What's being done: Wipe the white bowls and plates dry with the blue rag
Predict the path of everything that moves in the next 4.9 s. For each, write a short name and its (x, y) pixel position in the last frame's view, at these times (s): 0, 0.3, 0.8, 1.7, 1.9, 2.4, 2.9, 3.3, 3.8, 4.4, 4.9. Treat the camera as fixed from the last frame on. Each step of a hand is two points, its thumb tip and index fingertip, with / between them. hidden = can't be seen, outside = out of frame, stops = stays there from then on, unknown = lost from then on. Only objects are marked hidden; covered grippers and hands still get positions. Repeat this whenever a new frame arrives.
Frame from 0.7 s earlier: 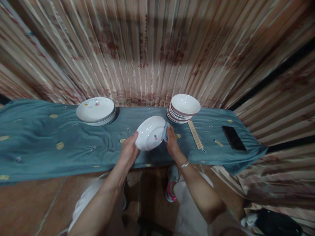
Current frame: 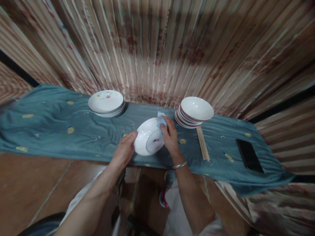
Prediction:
white floral plate: (149, 136) (145, 142) (143, 136) (142, 135) (142, 134) (142, 136) stops
blue rag: (161, 120) (146, 128) (153, 123) (145, 138) (143, 134) (144, 131) (148, 136) (138, 142) (139, 131) (151, 127) (154, 136)
left hand: (140, 133)/(142, 135) (140, 137)/(141, 138) (134, 132)/(136, 134) (132, 128)/(132, 129) (131, 128)/(132, 130) (132, 130)/(132, 130) (130, 131)/(131, 130) (132, 129)/(133, 130) (134, 129)/(134, 130) (134, 130)/(134, 131) (132, 130)/(132, 129)
right hand: (163, 124)/(160, 117) (146, 139)/(144, 126) (154, 125)/(154, 117) (143, 150)/(143, 136) (138, 148)/(138, 133) (139, 142)/(144, 128) (145, 148)/(145, 136) (139, 151)/(135, 140) (138, 139)/(137, 127) (151, 133)/(152, 123) (151, 145)/(156, 133)

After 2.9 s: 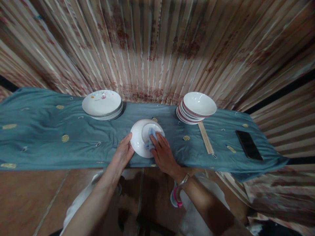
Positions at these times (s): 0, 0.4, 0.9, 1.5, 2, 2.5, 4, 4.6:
blue rag: (153, 137) (144, 143) (144, 133) (155, 127) (159, 136) (142, 146) (166, 134) (165, 144)
left hand: (133, 133)/(135, 131) (135, 131)/(137, 132) (139, 131)/(139, 132) (139, 132)/(138, 133) (136, 132)/(136, 131) (136, 131)/(138, 132) (141, 133)/(141, 133) (135, 133)/(137, 130)
right hand: (152, 149)/(150, 137) (145, 153)/(140, 143) (144, 141)/(142, 128) (156, 133)/(156, 122) (158, 146)/(161, 132) (144, 159)/(138, 148) (168, 137)/(167, 128) (160, 155)/(166, 139)

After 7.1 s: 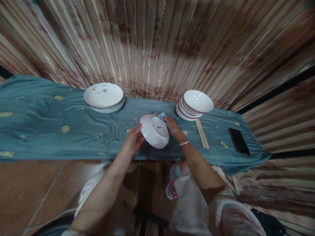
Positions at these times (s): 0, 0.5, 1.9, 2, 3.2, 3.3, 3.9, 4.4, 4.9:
blue rag: (162, 117) (169, 130) (140, 124) (138, 120) (159, 114) (160, 115) (169, 129) (163, 141) (146, 135)
left hand: (144, 124)/(143, 124) (137, 124)/(138, 123) (134, 122)/(138, 123) (133, 123)/(138, 124) (141, 125)/(142, 124) (140, 125)/(142, 123) (138, 124)/(140, 121) (139, 124)/(140, 122) (141, 125)/(143, 125)
right hand: (162, 117)/(159, 120) (168, 131)/(165, 127) (141, 134)/(137, 121) (139, 129)/(137, 119) (159, 114)/(159, 119) (161, 115)/(160, 120) (168, 130)/(165, 126) (161, 145)/(164, 135) (148, 146)/(145, 133)

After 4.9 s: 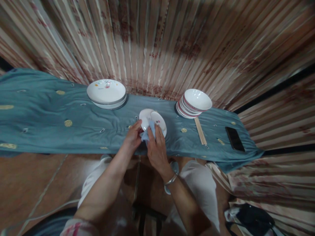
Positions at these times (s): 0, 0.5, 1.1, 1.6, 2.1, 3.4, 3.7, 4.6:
blue rag: (148, 130) (148, 119) (159, 115) (160, 128) (150, 123) (165, 128) (162, 131) hidden
left hand: (144, 120)/(145, 120) (143, 121)/(145, 120) (144, 121)/(144, 121) (144, 120)/(145, 121) (146, 121)/(147, 121) (147, 120)/(147, 122) (147, 120)/(148, 121) (151, 124)/(151, 122)
right hand: (150, 141)/(148, 128) (149, 123)/(147, 112) (159, 121)/(158, 113) (160, 132)/(158, 123) (153, 123)/(150, 111) (166, 131)/(165, 124) (162, 137)/(163, 126) unknown

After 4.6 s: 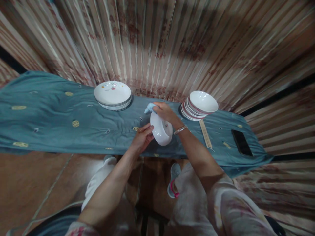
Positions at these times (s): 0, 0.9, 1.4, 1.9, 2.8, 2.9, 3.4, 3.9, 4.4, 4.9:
white floral plate: (161, 128) (163, 135) (159, 130) (158, 129) (162, 126) (163, 126) (173, 128) (171, 135) stops
blue rag: hidden (171, 120) (177, 132) (163, 142) (148, 126) (153, 126) (197, 121) (193, 127) (176, 134) (159, 126)
left hand: (156, 126)/(157, 124) (151, 126)/(151, 125) (148, 124)/(148, 121) (149, 123)/(150, 122) unknown

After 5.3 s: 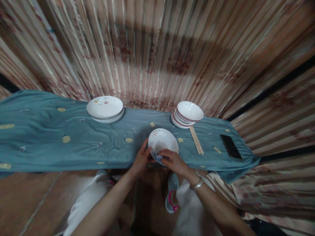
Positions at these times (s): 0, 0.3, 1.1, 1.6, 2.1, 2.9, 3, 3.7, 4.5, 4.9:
white floral plate: (163, 145) (163, 145) (164, 144) (170, 145) (186, 145) stops
blue rag: (157, 156) (170, 150) (153, 141) (165, 156) (191, 154) (185, 153) (165, 150) (126, 120) (122, 119) (138, 140)
white plate with colorful print: (105, 107) (105, 107) (105, 107) (105, 107) (105, 107) (105, 107) (105, 107) (105, 107) (106, 109) (120, 122)
left hand: (153, 147)/(148, 138) (154, 146)/(150, 137) (154, 146)/(150, 138) (160, 147)/(156, 139) (176, 153)/(175, 145) (163, 148)/(161, 142) (153, 145)/(150, 137) (121, 135)/(113, 129) (115, 133)/(112, 128) (100, 128)/(114, 126)
right hand: (161, 158)/(156, 157) (172, 150)/(169, 148) (155, 145)/(150, 140) (166, 162)/(164, 157) (190, 161)/(185, 159) (183, 157)/(181, 156) (165, 149)/(164, 149) (122, 112)/(126, 117) (120, 112)/(121, 114) (137, 127)/(141, 133)

